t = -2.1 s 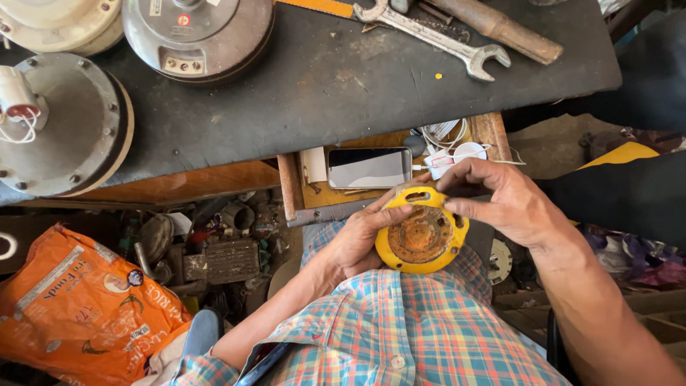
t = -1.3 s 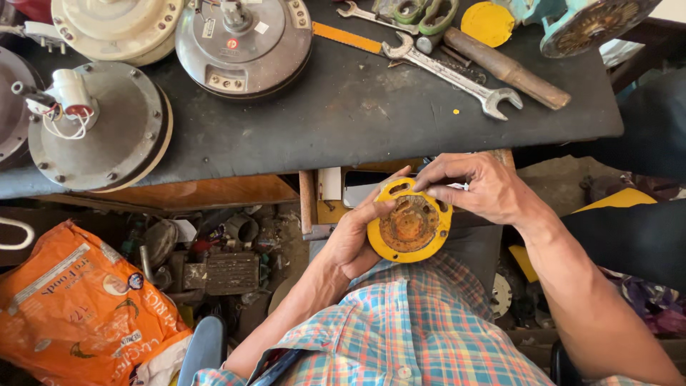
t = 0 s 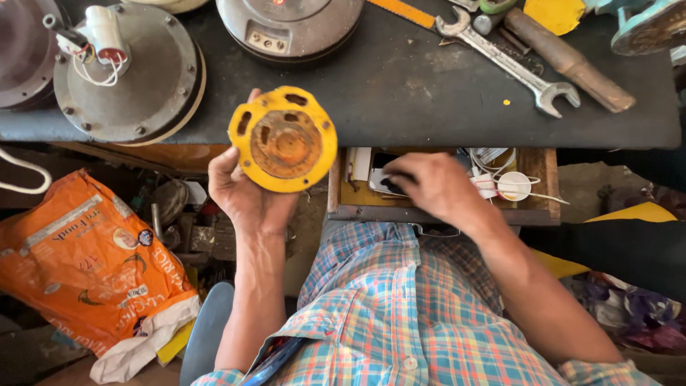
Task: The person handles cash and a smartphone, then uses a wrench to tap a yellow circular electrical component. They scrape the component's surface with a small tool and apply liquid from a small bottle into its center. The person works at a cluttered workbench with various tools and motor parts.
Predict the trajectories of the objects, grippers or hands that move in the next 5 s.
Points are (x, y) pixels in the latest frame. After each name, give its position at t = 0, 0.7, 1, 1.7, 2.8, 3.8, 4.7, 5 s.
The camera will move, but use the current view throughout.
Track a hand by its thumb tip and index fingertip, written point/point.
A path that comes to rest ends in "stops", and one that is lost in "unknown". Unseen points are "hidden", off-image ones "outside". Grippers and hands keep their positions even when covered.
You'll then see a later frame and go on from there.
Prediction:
round metal pump cover with yellow gasket: (284, 139) (299, 131) (323, 133) (384, 120) (406, 143) (414, 117) (413, 105) (415, 105)
left hand: (233, 151)/(259, 95) (237, 134)/(266, 98) (259, 132)/(292, 96) (323, 112)/(354, 78) (355, 113)/(386, 89) (382, 104)/(379, 71) (381, 91)/(374, 66) (382, 89)/(378, 67)
right hand: (393, 181)/(387, 167) (369, 196)/(361, 184) (383, 198)/(378, 181) (436, 138)/(427, 123) (449, 119)/(427, 104) (415, 177)/(452, 164) (417, 156)/(442, 126) (416, 155)/(432, 129)

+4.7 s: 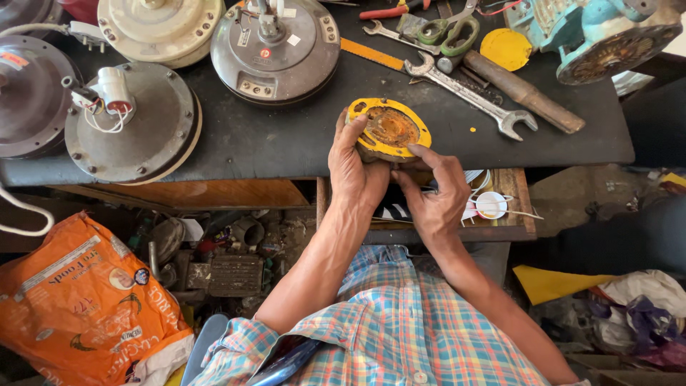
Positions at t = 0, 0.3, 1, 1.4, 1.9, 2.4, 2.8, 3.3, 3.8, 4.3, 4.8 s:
round metal pump cover with yellow gasket: (389, 130) (390, 130) (392, 130) (394, 122) (416, 112) (430, 105) (436, 105) (442, 106) (447, 102) (453, 103) (543, 104)
left hand: (360, 120)/(354, 100) (361, 118)/(357, 100) (366, 116)/(357, 100) (387, 109)/(343, 97) (421, 119)/(353, 55) (440, 111)/(413, 41) (442, 111)/(427, 37) (425, 115)/(410, 49) (411, 116)/(402, 56) (417, 117)/(408, 52) (499, 123)/(506, 51)
right hand: (397, 174)/(415, 146) (395, 173)/(406, 149) (399, 165)/(414, 141) (421, 146)/(437, 125) (443, 132)/(458, 113) (459, 123)/(469, 104) (469, 119)/(475, 103) (474, 119)/(480, 100) (479, 116)/(484, 100) (483, 117)/(493, 96) (564, 124)/(574, 96)

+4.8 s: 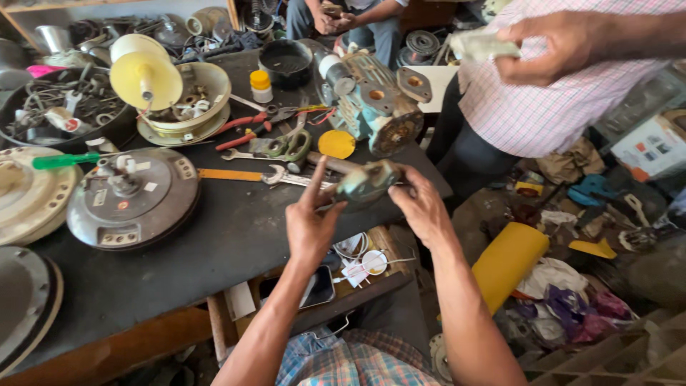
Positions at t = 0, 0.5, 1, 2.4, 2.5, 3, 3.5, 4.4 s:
round metal pump cover with yellow gasket: (367, 182) (418, 188) hidden (447, 205) (446, 207) (420, 201) (355, 195) (314, 197)
left hand: (343, 205)/(320, 157) (394, 208)/(381, 160) (402, 223)/(394, 174) (427, 239)/(400, 197) (427, 236)/(401, 200) (371, 195)/(415, 187) (312, 196)/(348, 174) (276, 198)/(303, 176)
right hand: (388, 191)/(386, 169) (424, 197)/(430, 178) (440, 217)/(446, 198) (460, 212)/(479, 190) (461, 215)/(483, 193) (429, 214)/(456, 190) (359, 215)/(386, 186) (352, 241)/(366, 197)

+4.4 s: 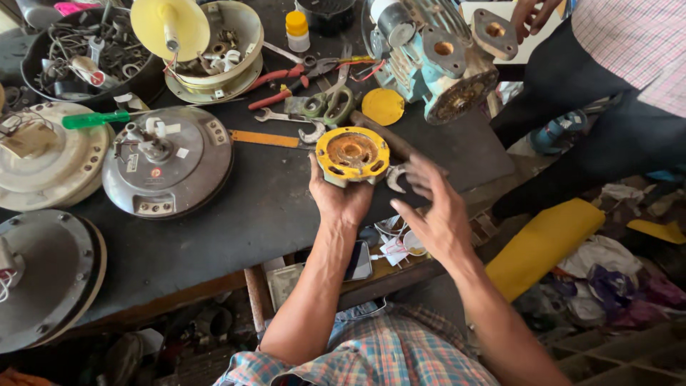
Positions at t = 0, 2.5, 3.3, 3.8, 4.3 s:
round metal pump cover with yellow gasket: (353, 154) hidden (353, 152) (339, 156) (314, 160)
small white bottle with yellow cap: (297, 31) (297, 31) (297, 31) (496, 122) (377, 197)
right hand: (395, 206)/(415, 158) outside (558, 228)/(580, 194) (497, 111)/(490, 93) (365, 192)/(359, 178)

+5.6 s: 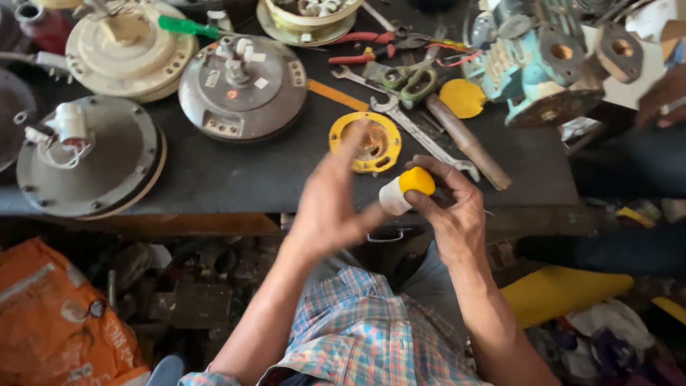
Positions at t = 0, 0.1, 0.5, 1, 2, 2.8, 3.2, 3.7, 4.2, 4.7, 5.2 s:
small white bottle with yellow cap: (406, 191) (399, 198) (381, 205) (388, 200) (397, 196) (387, 185) (392, 183) (382, 203) (388, 210) (389, 210) (386, 204)
left hand: (391, 202)/(358, 121) (399, 232)/(375, 145) (378, 226)/(374, 188) (388, 213)/(377, 187) (387, 211)/(385, 176) (392, 195)/(382, 172) (391, 204)/(382, 177) (384, 223)/(378, 195) (389, 228)/(377, 206) (389, 228)/(380, 206) (386, 227)/(384, 203)
right hand: (407, 195)/(416, 164) (396, 200)/(404, 170) (365, 194)/(385, 184) (366, 182)/(396, 187) (394, 221)/(417, 188) (392, 170)/(393, 165) (387, 194)/(390, 163) (380, 210)/(390, 185) (373, 215)/(383, 190) (375, 217)/(392, 190) (379, 216)/(384, 181)

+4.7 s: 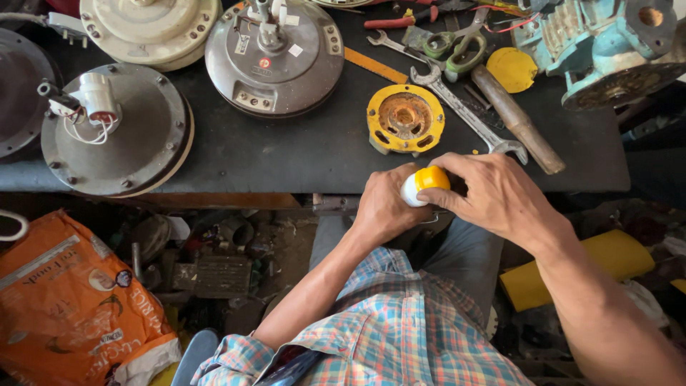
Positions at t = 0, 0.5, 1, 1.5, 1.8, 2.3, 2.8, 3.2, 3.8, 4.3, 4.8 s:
left hand: (431, 207)/(422, 183) (428, 207)/(425, 181) (430, 205)/(430, 179) (430, 205)/(429, 178) (429, 203)/(430, 175) (428, 204)/(431, 176) (430, 203)/(436, 172) (434, 201)/(432, 175) (433, 203)/(434, 182) stops
right hand: (422, 196)/(439, 168) (428, 196)/(434, 158) (433, 197)/(430, 156) (434, 200)/(424, 162) (421, 195)/(431, 148) (424, 199)/(430, 151) (448, 194)/(423, 159) (432, 191)/(434, 154) (444, 197)/(429, 157) (449, 193)/(429, 149) (449, 190)/(427, 149)

